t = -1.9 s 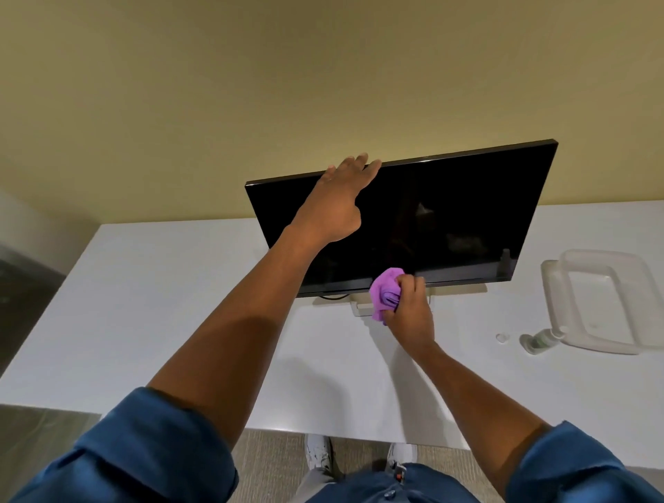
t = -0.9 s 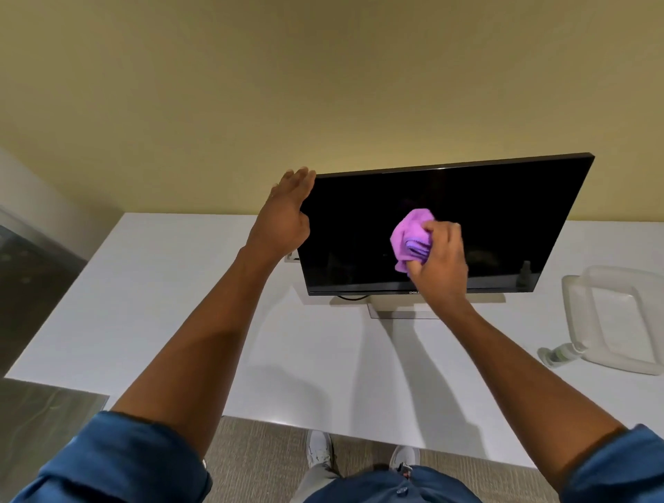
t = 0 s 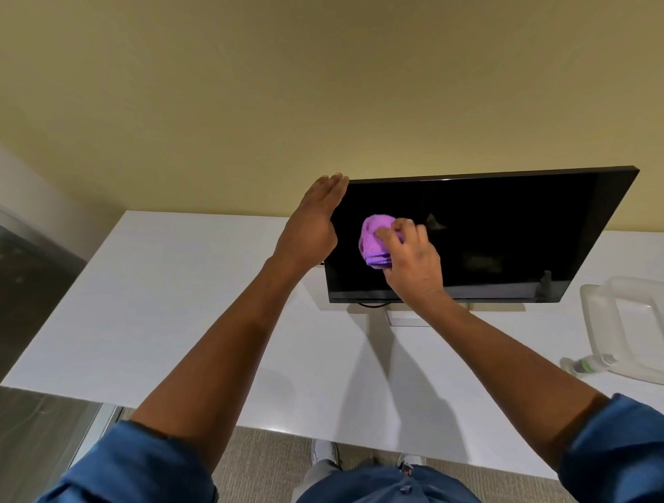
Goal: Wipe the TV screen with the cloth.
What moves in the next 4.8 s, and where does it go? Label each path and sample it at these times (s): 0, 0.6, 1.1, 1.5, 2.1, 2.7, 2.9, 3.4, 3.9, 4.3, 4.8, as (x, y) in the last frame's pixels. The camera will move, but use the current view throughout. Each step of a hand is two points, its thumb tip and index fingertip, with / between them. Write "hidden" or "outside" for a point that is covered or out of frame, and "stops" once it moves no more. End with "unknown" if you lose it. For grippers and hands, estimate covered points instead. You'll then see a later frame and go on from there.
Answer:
purple cloth: (377, 241) (360, 303) (342, 292) (422, 257) (579, 229) (599, 203) (591, 225) (573, 272) (462, 259) (421, 265) (452, 293)
left hand: (316, 223)/(340, 178) (316, 212)/(340, 181) (316, 211)/(339, 179) (317, 210)/(340, 177) (375, 211)/(371, 175) (433, 219)/(431, 166) (431, 221)/(431, 166) (426, 226)/(433, 166) (403, 222)/(430, 167) (408, 213)/(430, 177) (429, 282)/(429, 278)
right hand: (388, 267)/(384, 234) (387, 336)/(366, 304) (370, 315)/(353, 287) (444, 285)/(438, 253) (567, 255)/(605, 220) (588, 232)/(630, 194) (578, 251)/(622, 220) (553, 284)/(595, 272) (443, 262)/(471, 258) (413, 267)/(435, 248) (452, 301)/(458, 279)

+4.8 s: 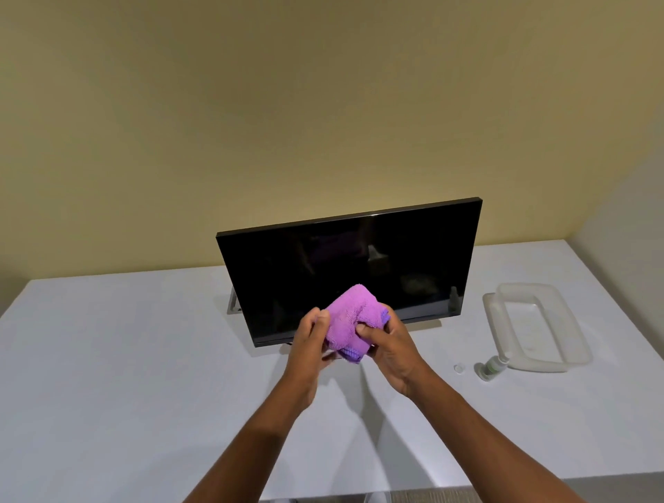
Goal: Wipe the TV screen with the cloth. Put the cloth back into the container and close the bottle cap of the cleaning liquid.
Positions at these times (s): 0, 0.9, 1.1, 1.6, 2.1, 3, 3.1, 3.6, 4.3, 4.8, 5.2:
purple cloth: (354, 322) (379, 344) (406, 341) (501, 317) (537, 302) (532, 298) (530, 299) (530, 299) (527, 308) stops
left hand: (329, 315)/(333, 310) (376, 343)/(373, 330) (403, 339)/(395, 325) (496, 311)/(472, 301) (534, 299)/(515, 292) (546, 301)/(554, 288) (545, 300)/(552, 290) (539, 296)/(525, 289) (517, 292)/(516, 292) (474, 347)/(472, 339) (469, 370)/(462, 353)
right hand: (353, 330)/(360, 307) (390, 333)/(393, 318) (419, 329)/(419, 315) (523, 315)/(523, 305) (562, 300)/(563, 298) (554, 292)/(534, 290) (554, 290)/(533, 294) (546, 297)/(538, 305) (539, 311)/(539, 298) (516, 363)/(520, 351) (497, 387)/(506, 369)

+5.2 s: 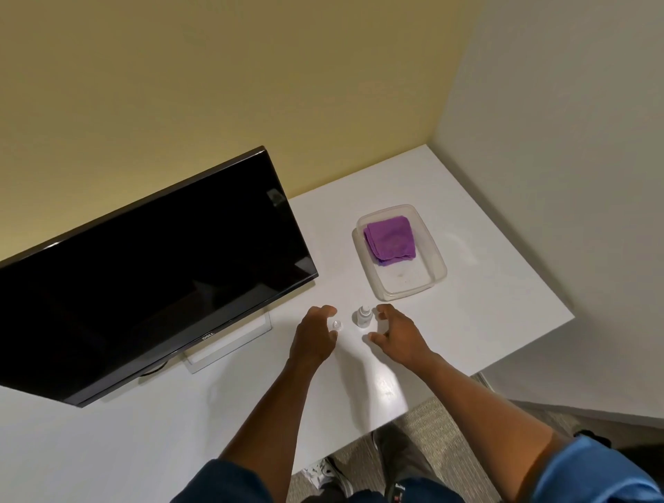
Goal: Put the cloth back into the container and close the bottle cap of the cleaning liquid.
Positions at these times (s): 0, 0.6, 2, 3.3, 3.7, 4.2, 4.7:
small white spray bottle: (363, 316) (366, 314) (316, 299) (300, 280) (336, 264) (405, 251) (424, 246)
small clear bottle cap: (336, 325) (340, 324) (303, 283) (295, 252) (335, 242) (412, 238) (435, 237)
left hand: (339, 330)/(332, 313) (339, 323)/(339, 317) (301, 282)/(311, 262) (320, 280)/(292, 224) (356, 269)/(342, 253) (414, 263)/(413, 244) (417, 258)/(427, 241)
right hand: (368, 338)/(377, 313) (360, 326)/(360, 314) (313, 305)/(317, 294) (304, 292)/(303, 275) (363, 260)/(361, 249) (407, 247)/(410, 244) (429, 237)/(433, 238)

